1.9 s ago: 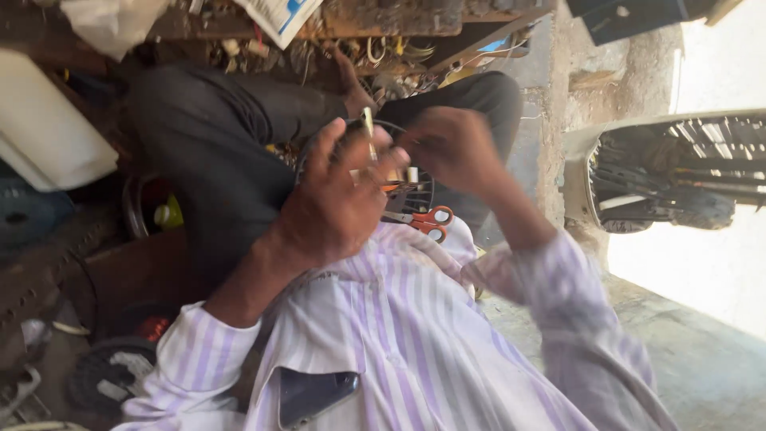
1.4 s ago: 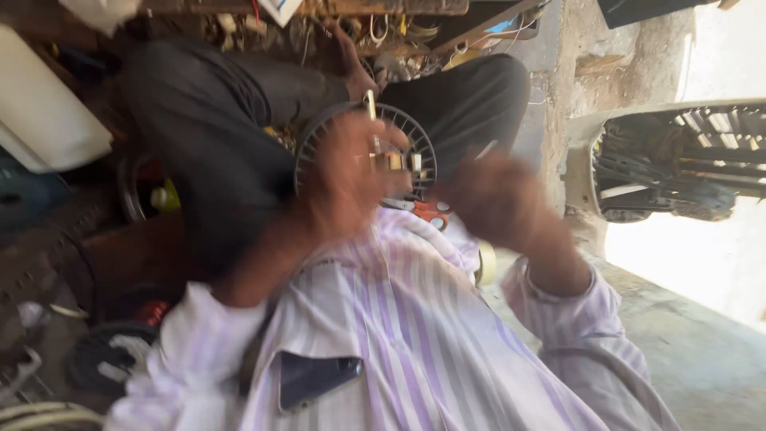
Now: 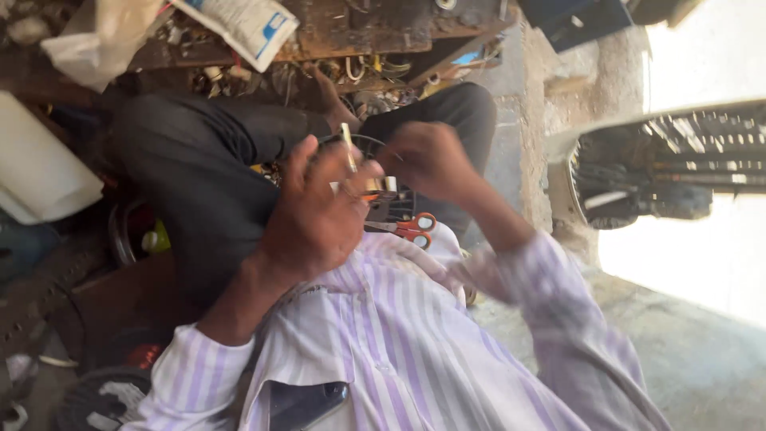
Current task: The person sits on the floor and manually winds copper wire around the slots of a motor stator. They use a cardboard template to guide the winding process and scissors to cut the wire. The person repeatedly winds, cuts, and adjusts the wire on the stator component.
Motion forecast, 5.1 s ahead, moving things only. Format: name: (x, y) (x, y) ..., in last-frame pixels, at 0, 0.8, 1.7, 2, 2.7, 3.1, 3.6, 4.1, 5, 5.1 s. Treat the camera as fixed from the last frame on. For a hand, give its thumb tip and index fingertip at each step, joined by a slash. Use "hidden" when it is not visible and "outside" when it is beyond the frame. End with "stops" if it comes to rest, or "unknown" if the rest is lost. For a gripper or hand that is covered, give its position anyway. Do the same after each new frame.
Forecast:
slotted metal motor stator with shaft and copper coils: (361, 186) (358, 195) (357, 197) (362, 202) (353, 198) (371, 171) (376, 178) (382, 192) (363, 203) (363, 204)
left hand: (357, 215)/(357, 205) (365, 165)/(351, 159) (346, 216)/(334, 173) (346, 199)/(333, 156) (355, 176)/(351, 168) (319, 175)/(301, 135) (360, 196)/(339, 149) (370, 224)/(338, 174) (358, 225)/(353, 208) (364, 219)/(358, 207)
right hand: (383, 169)/(383, 160) (369, 132)/(365, 125) (391, 130)/(390, 134) (407, 149)/(376, 157) (380, 154)/(358, 175) (418, 130)/(375, 135) (412, 140)/(380, 138) (413, 158)/(373, 164) (387, 199)/(372, 197) (387, 200)/(378, 198)

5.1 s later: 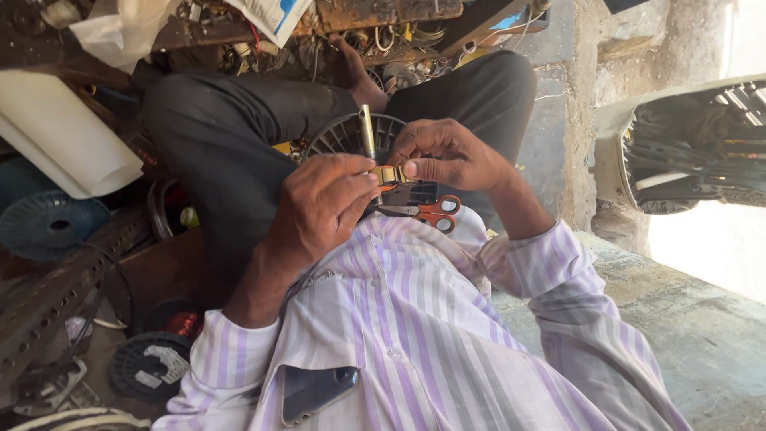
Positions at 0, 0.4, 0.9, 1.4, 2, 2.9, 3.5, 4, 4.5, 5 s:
slotted metal motor stator with shaft and copper coils: (381, 176) (376, 176) (381, 176) (387, 173) (372, 179) (376, 169) (376, 175) (376, 177) (380, 194) (368, 187)
left hand: (380, 192)/(373, 179) (393, 133)/(379, 127) (385, 209)/(385, 201) (388, 198)/(387, 192) (380, 153)/(383, 141) (371, 194)/(367, 186) (369, 201)/(374, 191) (379, 185)/(382, 169) (379, 169)/(383, 159) (391, 155)/(386, 144)
right hand: (407, 172)/(398, 169) (391, 127)/(392, 115) (429, 198)/(442, 172) (443, 190)/(441, 181) (403, 210)/(397, 207) (411, 144)/(414, 135) (414, 153)/(414, 144) (418, 203)/(412, 195) (409, 223)/(401, 220) (400, 175)/(395, 168)

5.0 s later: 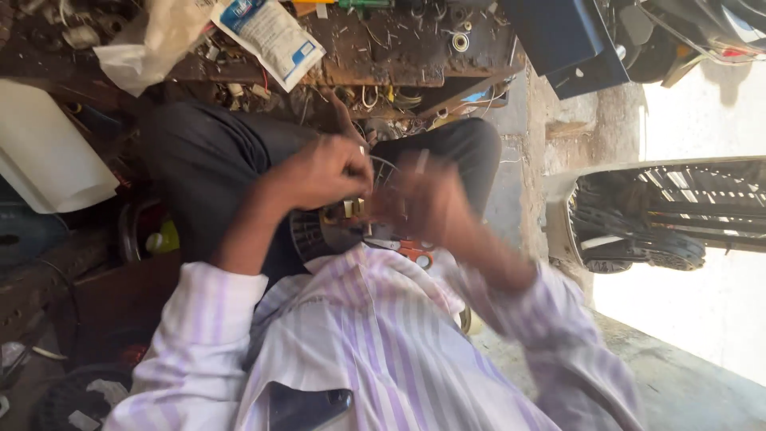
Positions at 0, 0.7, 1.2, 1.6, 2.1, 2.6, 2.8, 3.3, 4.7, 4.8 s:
slotted metal motor stator with shaft and copper coils: (359, 210) (372, 209) (370, 202) (369, 202) (375, 197) (370, 206) (363, 206) (376, 202) (362, 209) (373, 203)
left hand: (382, 182)/(378, 173) (377, 182)/(374, 177) (375, 227)/(369, 223) (371, 180)/(376, 172) (387, 173)/(376, 162) (369, 217)/(370, 210) (382, 168)/(376, 160) (379, 181)/(371, 175) (377, 187)/(378, 177) (377, 195)/(381, 183)
right hand: (388, 201)/(384, 195) (414, 177)/(419, 169) (398, 161)/(404, 155) (394, 242)/(395, 240) (391, 145)/(392, 139) (390, 169)/(391, 161) (395, 189)/(395, 182) (392, 160)/(388, 155) (395, 231)/(397, 230) (409, 241)/(411, 239)

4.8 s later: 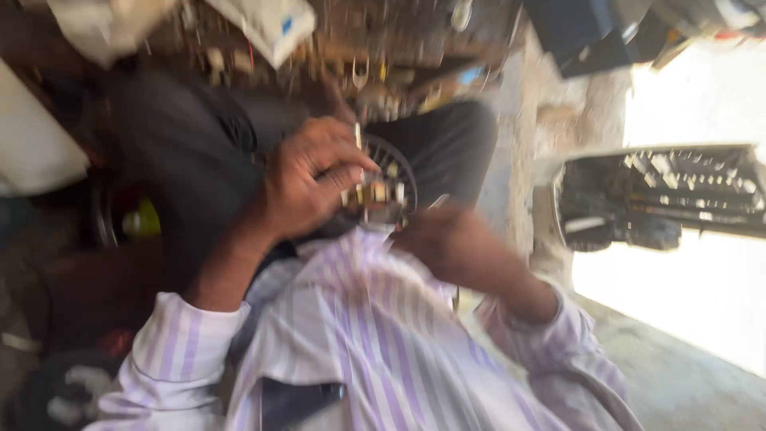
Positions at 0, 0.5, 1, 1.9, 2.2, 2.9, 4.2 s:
slotted metal motor stator with shaft and copper coils: (369, 192) (353, 201) (372, 197) (369, 195) (372, 187) (364, 199) (362, 195)
left hand: (373, 183)/(378, 171) (374, 170)/(372, 163) (388, 167)/(373, 158) (367, 200)/(377, 192) (380, 163)/(370, 154) (381, 161)/(371, 147) (374, 171)/(378, 158)
right hand: (404, 230)/(406, 228) (386, 214)/(388, 198) (391, 157)/(393, 148) (397, 240)/(388, 230) (393, 137)/(394, 129) (387, 175)/(386, 168) (380, 220)/(384, 218)

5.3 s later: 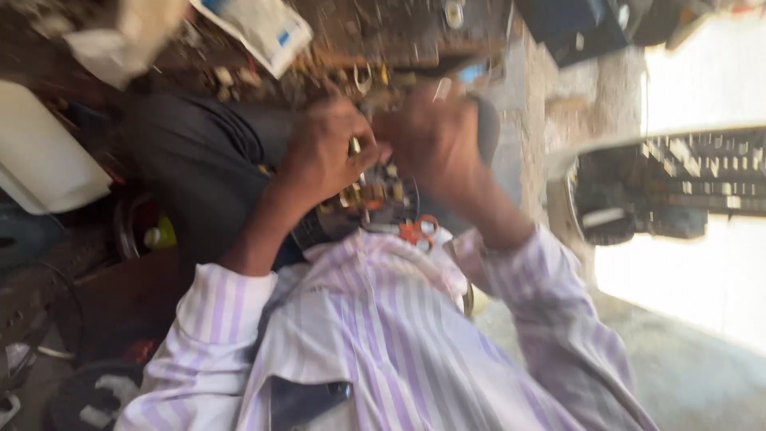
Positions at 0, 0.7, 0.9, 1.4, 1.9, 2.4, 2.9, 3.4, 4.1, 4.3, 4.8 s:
left hand: (377, 157)/(367, 152) (378, 168)/(370, 158) (363, 210)/(366, 201) (365, 188)/(368, 181) (375, 163)/(373, 153) (369, 168)/(367, 158) (375, 208)/(374, 200) (374, 221)/(379, 210) (374, 206)/(376, 197) (385, 159)/(377, 151) (375, 218)/(368, 213)
right hand: (385, 152)/(389, 148) (378, 214)/(376, 196) (407, 213)/(402, 205) (397, 243)/(401, 239) (385, 184)/(382, 180) (382, 153)/(382, 144) (392, 159)/(392, 153) (407, 181)/(411, 176) (400, 157)/(400, 151) (389, 173)/(382, 164) (412, 198)/(412, 192)

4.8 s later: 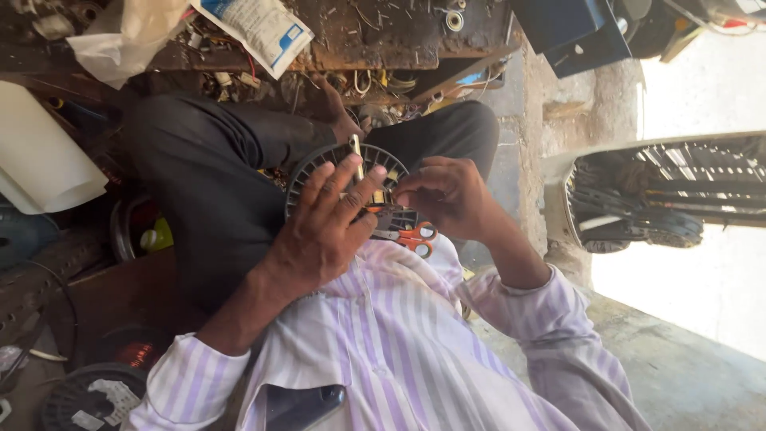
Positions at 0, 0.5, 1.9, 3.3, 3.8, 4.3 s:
slotted metal motor stator with shaft and copper coils: (367, 199) (358, 197) (367, 189) (392, 193) (383, 203) (359, 191)
left hand: (370, 218)/(364, 213) (381, 166)/(377, 154) (360, 208)/(347, 159) (373, 201)/(358, 176) (359, 206)/(341, 167) (334, 216)/(326, 181)
right hand: (407, 198)/(407, 192) (381, 187)/(383, 179) (415, 119)/(407, 126) (444, 172)/(405, 172) (436, 173)/(402, 168) (369, 215)/(365, 180)

